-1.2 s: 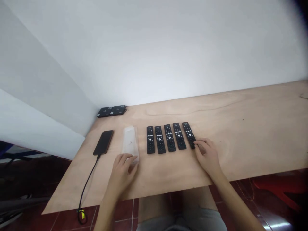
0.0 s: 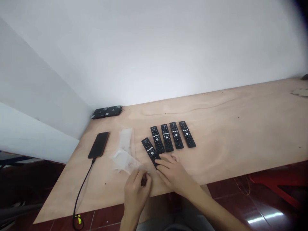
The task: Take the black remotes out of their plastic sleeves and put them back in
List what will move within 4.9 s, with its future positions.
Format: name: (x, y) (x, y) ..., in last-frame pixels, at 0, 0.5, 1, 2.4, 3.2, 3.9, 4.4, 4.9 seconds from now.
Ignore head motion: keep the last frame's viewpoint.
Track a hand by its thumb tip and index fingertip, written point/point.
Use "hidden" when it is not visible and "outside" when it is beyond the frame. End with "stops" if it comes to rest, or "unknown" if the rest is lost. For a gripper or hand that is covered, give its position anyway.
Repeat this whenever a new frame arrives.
black remote control: (152, 153) (183, 169) (188, 169) (183, 166) (182, 167) (181, 171) (178, 171) (161, 174)
clear plastic sleeve: (129, 163) (131, 164) (144, 164) (142, 172) (142, 175) (147, 175) (153, 176) (161, 174)
left hand: (147, 174)/(149, 176) (152, 171)/(153, 172) (165, 166)/(166, 165) (170, 174)/(175, 169) (171, 177)/(172, 169) (172, 178)/(174, 167) (166, 179)/(167, 165) (175, 176)/(180, 162)
right hand: (160, 170)/(156, 170) (192, 176)/(184, 172) (195, 175)/(189, 173) (190, 171)/(182, 158) (189, 173)/(182, 160) (187, 175)/(180, 163) (196, 165)/(190, 156) (183, 168)/(177, 160)

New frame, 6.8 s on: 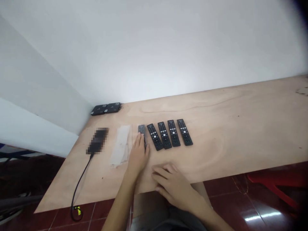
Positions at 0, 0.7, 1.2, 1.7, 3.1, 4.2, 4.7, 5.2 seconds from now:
black remote control: (155, 137) (159, 147) (177, 160) (181, 161) (191, 167) (190, 167) (190, 166) (186, 168)
clear plastic sleeve: hidden (121, 145) (121, 145) (122, 144) (144, 169) (149, 169) (147, 169) (148, 176)
left hand: (148, 145)/(144, 134) (158, 160)/(164, 151) (176, 182)/(185, 166) (120, 163)/(125, 154) (167, 166)/(168, 165) (169, 173)/(175, 169) (167, 177)/(171, 163) (174, 177)/(175, 170)
right hand: (157, 189)/(151, 179) (176, 167)/(171, 162) (180, 164)/(177, 157) (186, 168)/(179, 157) (197, 172)/(191, 163) (195, 171)/(190, 167) (196, 171)/(190, 167) (194, 174)/(186, 169)

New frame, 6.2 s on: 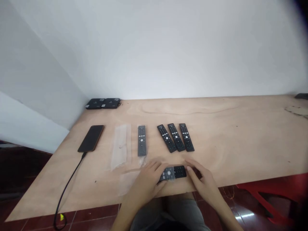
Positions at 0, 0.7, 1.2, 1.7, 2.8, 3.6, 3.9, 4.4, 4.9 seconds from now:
black remote control: (168, 173) (164, 177) (181, 176) (166, 162) (150, 135) stops
black remote control: (167, 138) (167, 138) (167, 138) (167, 138) (167, 138) (167, 138) (167, 138) (167, 138) (170, 152)
clear plastic sleeve: (146, 180) (164, 177) (183, 177) (168, 164) (151, 138) stops
left hand: (165, 180)/(171, 167) (173, 184)/(178, 173) (170, 178)/(177, 172) (152, 169)/(168, 155) (143, 157)/(149, 152) (146, 159)/(146, 159) (149, 160)/(150, 160) (150, 162)/(151, 161) (149, 165)/(152, 165)
right hand: (189, 167)/(185, 160) (186, 173)/(184, 175) (201, 185)/(200, 190) (180, 186)/(174, 186) (157, 163)/(149, 153) (156, 164)/(151, 158) (156, 164)/(151, 159) (168, 157)/(165, 145) (173, 164)/(171, 163)

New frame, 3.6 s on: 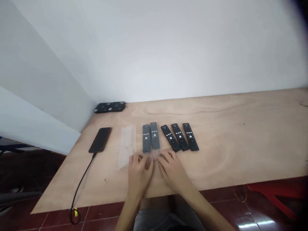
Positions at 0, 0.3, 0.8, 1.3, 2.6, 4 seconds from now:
black remote control: (170, 138) (170, 138) (170, 138) (173, 152) (189, 161) (194, 169)
clear plastic sleeve: hidden hidden (126, 147) (126, 147) (130, 152) (153, 170)
left hand: (151, 159)/(151, 160) (153, 160)/(155, 161) (154, 162)/(156, 161) (154, 165)/(157, 165) (132, 170)/(133, 171) (175, 175)/(175, 168)
right hand: (161, 164)/(155, 159) (161, 164)/(155, 159) (173, 157)/(169, 145) (177, 164)/(175, 162) (197, 168)/(190, 156) (203, 175)/(193, 163)

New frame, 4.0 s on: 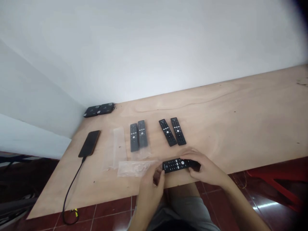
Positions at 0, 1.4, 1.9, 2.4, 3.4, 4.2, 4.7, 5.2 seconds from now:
black remote control: (181, 164) (178, 158) (179, 162) (178, 165) (177, 164) (170, 168) (165, 169) (159, 171)
left hand: (162, 171)/(162, 164) (160, 169)/(159, 170) (159, 171)/(158, 172) (156, 172)/(160, 172) (159, 174)/(156, 159) (158, 176)/(157, 160) (156, 176)/(157, 161) (155, 176)/(157, 163)
right hand: (191, 168)/(179, 158) (181, 163)/(174, 153) (181, 166)/(174, 157) (180, 170)/(173, 162) (179, 169)/(172, 160) (171, 176)/(165, 162) (169, 174)/(165, 156) (176, 161)/(172, 154)

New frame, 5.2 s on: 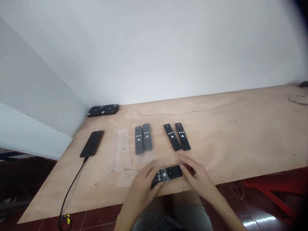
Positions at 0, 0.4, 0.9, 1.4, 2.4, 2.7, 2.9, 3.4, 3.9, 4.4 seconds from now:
black remote control: (164, 175) (147, 183) (173, 173) (182, 174) (160, 140) (160, 140) (158, 137) stops
clear plastic sleeve: (141, 178) (148, 183) (175, 173) (186, 176) (160, 144) (160, 143) (159, 141) stops
left hand: (158, 180)/(162, 167) (165, 179)/(170, 166) (164, 179)/(165, 170) (166, 171)/(169, 163) (150, 166)/(149, 155) (154, 167)/(152, 155) (154, 166)/(152, 155) (151, 165)/(149, 156) stops
right hand: (181, 166)/(176, 159) (167, 174)/(164, 161) (191, 166)/(186, 163) (201, 184)/(202, 185) (165, 155)/(161, 156) (165, 158)/(160, 159) (164, 160)/(156, 156) (164, 161)/(155, 156) (163, 162)/(154, 156) (171, 158)/(166, 148)

